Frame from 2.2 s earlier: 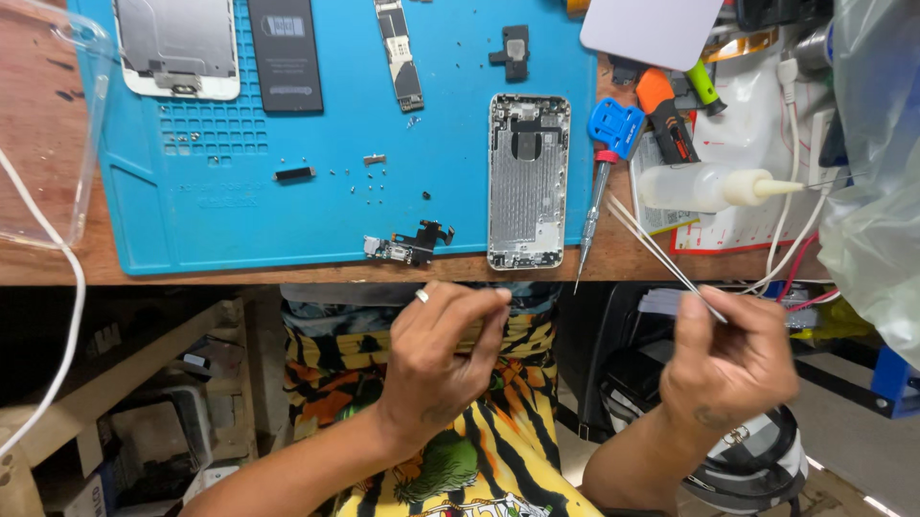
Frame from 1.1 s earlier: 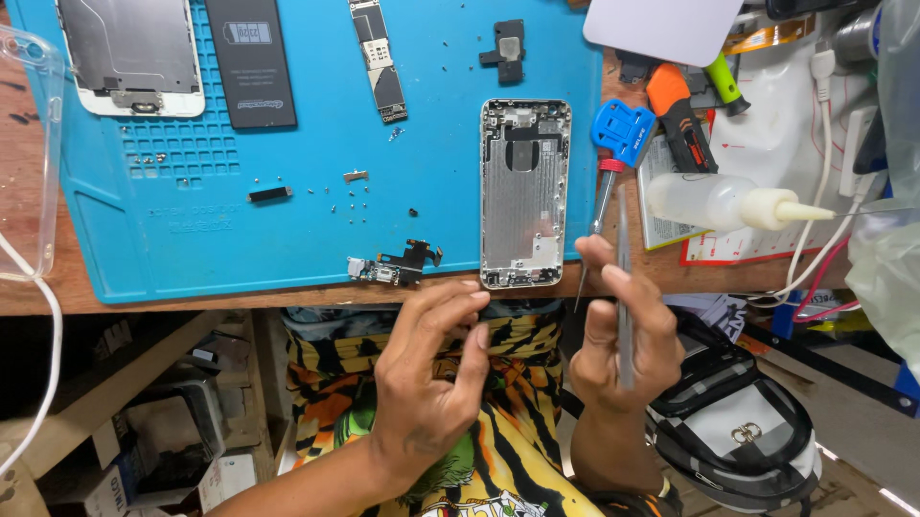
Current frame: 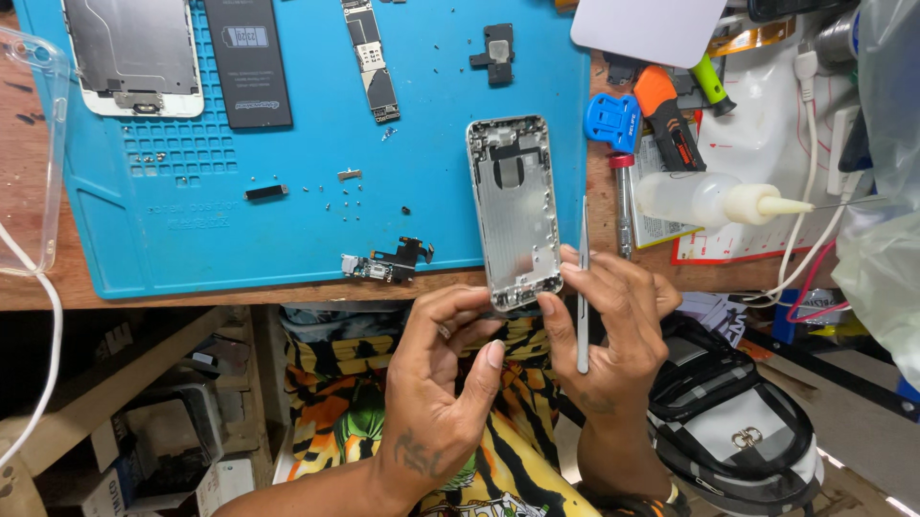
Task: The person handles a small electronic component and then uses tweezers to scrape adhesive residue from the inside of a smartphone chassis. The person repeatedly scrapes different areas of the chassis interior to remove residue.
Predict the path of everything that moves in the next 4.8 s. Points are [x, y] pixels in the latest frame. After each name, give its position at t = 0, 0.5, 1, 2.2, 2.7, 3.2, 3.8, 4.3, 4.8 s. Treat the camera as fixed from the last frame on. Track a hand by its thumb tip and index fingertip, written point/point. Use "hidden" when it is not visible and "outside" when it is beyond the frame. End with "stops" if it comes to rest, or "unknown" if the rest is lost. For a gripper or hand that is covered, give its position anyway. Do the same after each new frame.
silver smartphone chassis: [516, 213] [518, 224] [513, 225] [506, 226] stops
metal tweezers: [584, 284] [580, 297] [595, 294] [597, 361] [594, 359] [595, 364] [597, 369] [596, 369] [592, 359]
left hand: [501, 346]/[484, 288] [523, 315]/[497, 263] [510, 303]/[481, 257] [508, 304]/[477, 231] [530, 303]/[509, 264] [530, 302]/[508, 276] [532, 301]/[510, 289] stops
right hand: [540, 291]/[567, 267] [538, 306]/[563, 283] [569, 311]/[593, 271] [577, 327]/[586, 315] [577, 323]/[582, 313] [580, 327]/[586, 318] [582, 336]/[590, 327] [577, 328]/[584, 318] [577, 321]/[584, 312]

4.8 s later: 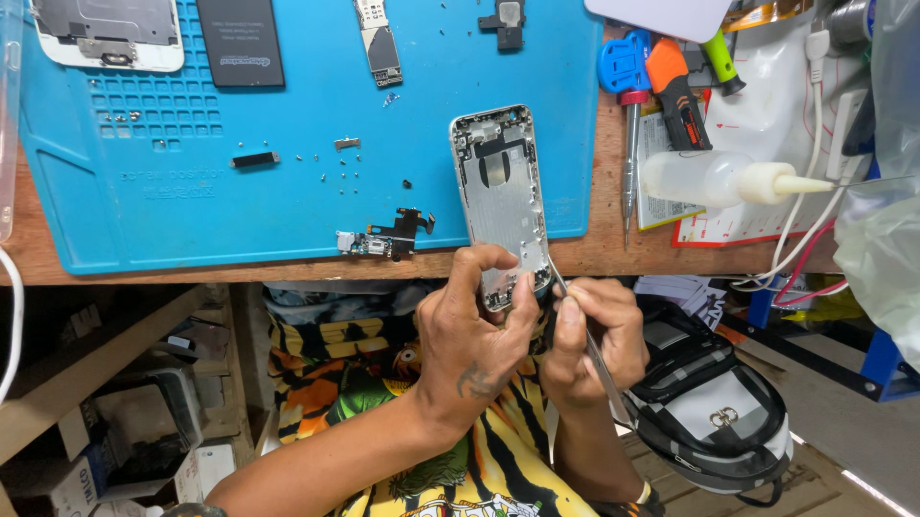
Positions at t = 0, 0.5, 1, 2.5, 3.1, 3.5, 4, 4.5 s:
metal tweezers: [588, 339] [585, 325] [583, 300] [591, 265] [589, 240] [593, 278] [592, 334] [596, 353]
right hand: [574, 301]/[580, 291] [570, 285]/[576, 278] [568, 264]/[573, 259] [569, 217]/[573, 212] [566, 201]/[570, 199] [571, 234]/[573, 232] [571, 291]/[577, 281] [571, 305]/[579, 302]

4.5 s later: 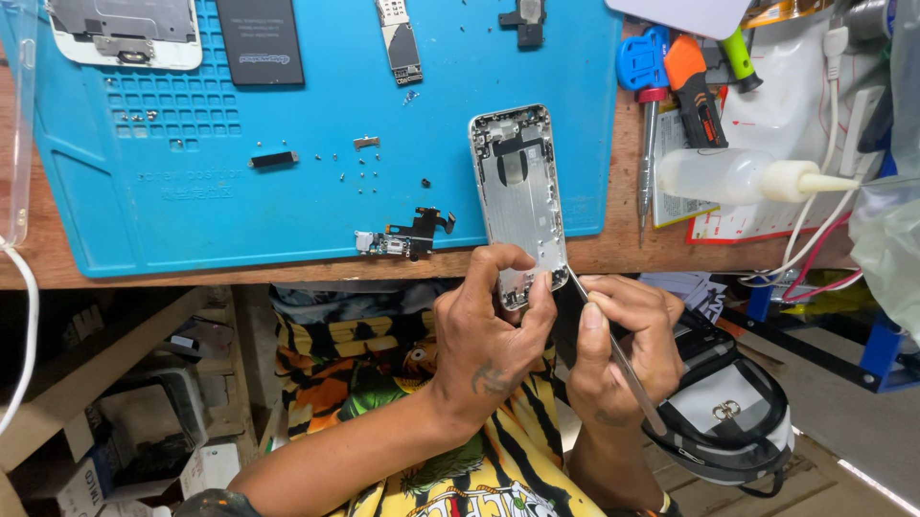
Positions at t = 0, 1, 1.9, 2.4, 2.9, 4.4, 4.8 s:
silver smartphone chassis: [519, 205] [520, 207] [526, 234] stops
metal tweezers: [615, 349] [605, 220] [607, 243] [595, 250] [599, 241] [608, 232] [606, 238]
left hand: [547, 279]/[524, 261] [542, 278]/[520, 260] [552, 311]/[525, 268] [540, 272]/[490, 188] [539, 267]/[493, 189] [537, 265]/[490, 182] [535, 262]/[491, 176]
right hand: [589, 301]/[597, 297] [574, 174]/[578, 171] [575, 198]/[577, 183] [579, 222]/[579, 186] [582, 207]/[576, 173] [583, 200]/[577, 168] [586, 208]/[580, 172]

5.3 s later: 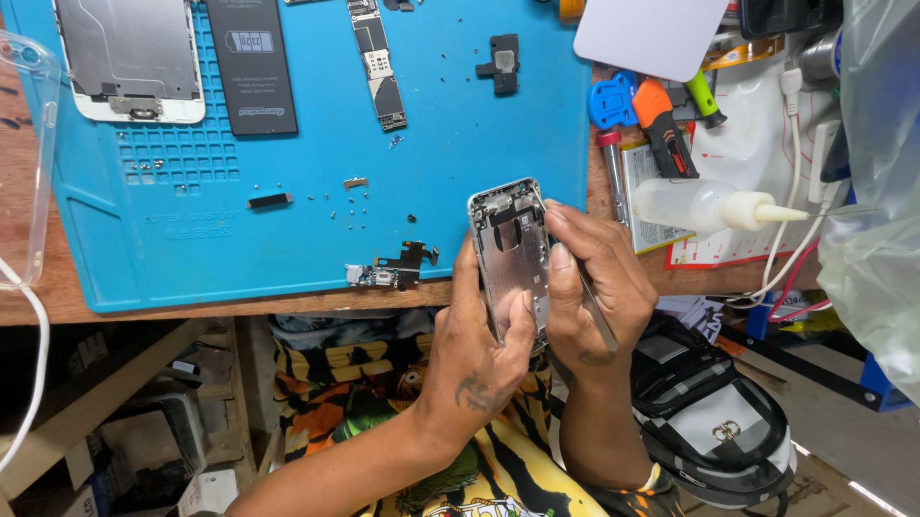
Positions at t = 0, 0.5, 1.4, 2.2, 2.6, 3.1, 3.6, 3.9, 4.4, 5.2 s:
silver smartphone chassis: [513, 264] [514, 264] [511, 263] [513, 263] [513, 261] [510, 258] [510, 248] [512, 250] [515, 257] [542, 348]
metal tweezers: [579, 276] [580, 273] [573, 280] [579, 269] [583, 268] [572, 268] [574, 264] [573, 264] [580, 274] [697, 336]
left hand: [521, 296]/[479, 217] [521, 296]/[480, 218] [522, 295]/[482, 215] [523, 294]/[481, 215] [523, 293]/[483, 213] [522, 292]/[487, 212] [528, 279]/[511, 224] [528, 284]/[513, 224] [533, 289]/[515, 229] [538, 371]/[550, 319]
right hand: [561, 245]/[555, 215] [561, 242]/[554, 211] [554, 241]/[548, 210] [561, 237]/[553, 207] [564, 237]/[555, 206] [561, 236]/[553, 203] [557, 237]/[551, 198] [562, 239]/[556, 200] [566, 249]/[562, 207] [740, 378]/[667, 278]

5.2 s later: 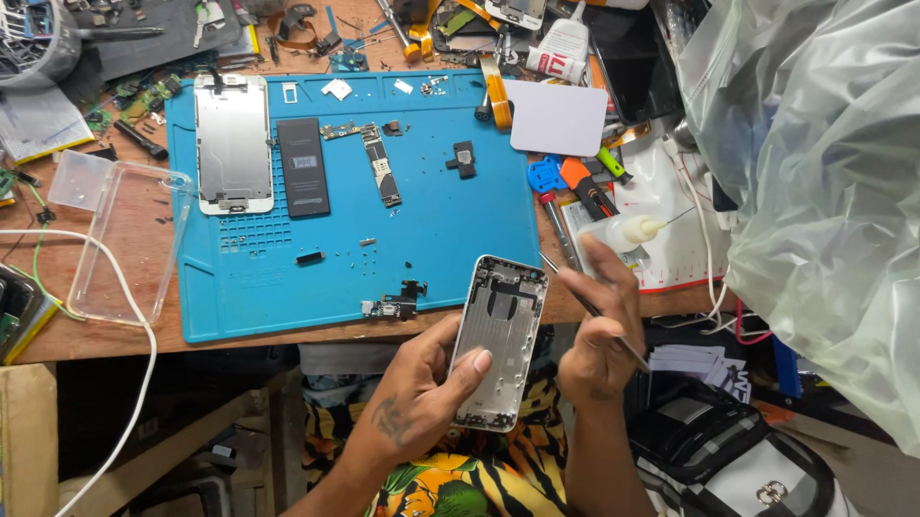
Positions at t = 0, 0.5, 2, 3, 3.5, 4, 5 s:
silver smartphone chassis: [496, 343] [498, 366] [466, 318] stops
metal tweezers: [595, 313] [595, 329] [577, 352] [564, 338] [569, 332] [561, 320] [560, 314]
left hand: [489, 354]/[505, 327] [485, 368]/[503, 350] [505, 326]/[475, 268] stops
right hand: [616, 330]/[577, 281] [559, 311]/[554, 293] [564, 337]/[565, 331] [544, 314]/[545, 311] [551, 312]/[551, 309] [545, 301]/[542, 298] [545, 297]/[543, 292]

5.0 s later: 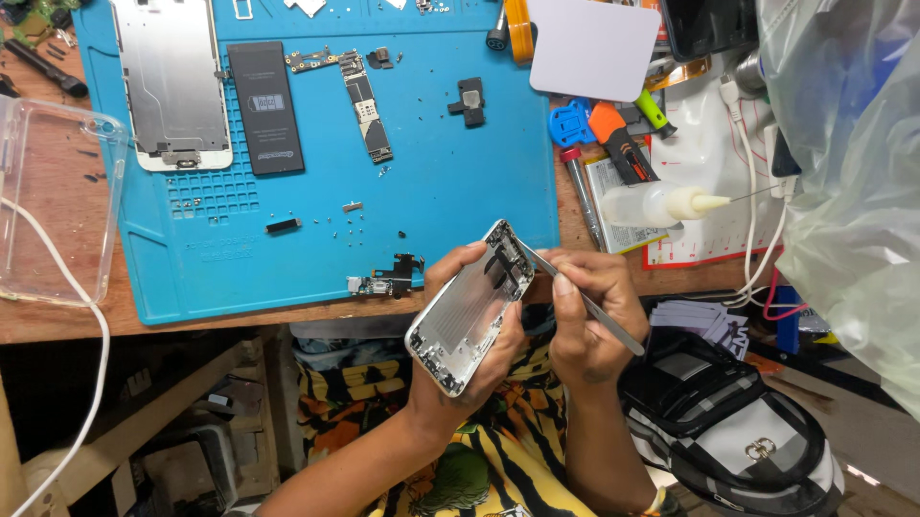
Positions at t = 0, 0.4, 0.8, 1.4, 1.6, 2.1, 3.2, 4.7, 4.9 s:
silver smartphone chassis: [470, 307] [470, 307] [475, 304] [475, 236] [482, 228] [478, 225] [495, 212] [488, 214] [487, 216]
metal tweezers: [584, 299] [584, 295] [598, 291] [597, 315] [604, 309] [607, 300] [596, 321] [573, 276] [572, 282]
left hand: [516, 312]/[481, 246] [516, 311]/[480, 245] [516, 318]/[496, 244] [496, 256]/[493, 259] [497, 247]/[481, 240] [492, 243]/[473, 227] [508, 252]/[473, 186] [504, 256]/[468, 189] [502, 256]/[461, 184]
right hand: [566, 277]/[564, 271] [566, 271]/[564, 266] [578, 274]/[578, 268] [584, 292]/[586, 291] [588, 285]/[589, 284] [588, 281]/[588, 276] [583, 298]/[582, 296] [557, 249]/[559, 246] [555, 253]/[558, 250]

